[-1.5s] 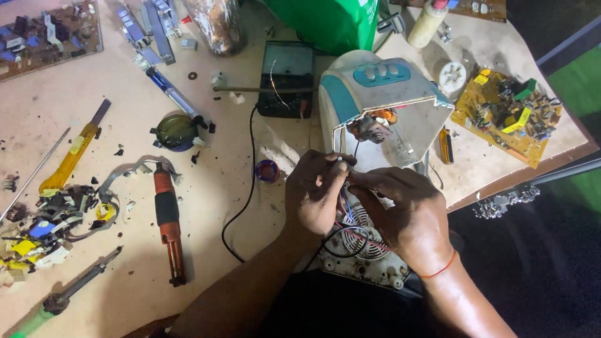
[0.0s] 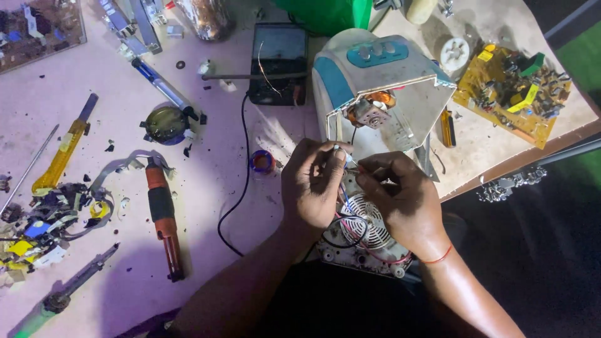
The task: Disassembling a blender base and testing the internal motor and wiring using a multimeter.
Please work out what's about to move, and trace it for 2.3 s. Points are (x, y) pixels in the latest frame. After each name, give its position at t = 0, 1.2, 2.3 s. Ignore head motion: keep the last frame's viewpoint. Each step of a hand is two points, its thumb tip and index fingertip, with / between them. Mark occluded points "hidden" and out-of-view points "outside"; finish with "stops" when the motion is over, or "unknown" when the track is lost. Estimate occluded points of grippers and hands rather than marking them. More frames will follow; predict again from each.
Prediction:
blue wire with white connector: (347, 173) (352, 161) (361, 155)
black multimeter test lead: (239, 253) (239, 253) (226, 247)
left hand: (335, 151)/(342, 146) (328, 156)/(340, 148) (341, 156)/(334, 134)
right hand: (361, 176)/(364, 162) (368, 168)/(364, 151) (372, 166)/(369, 148)

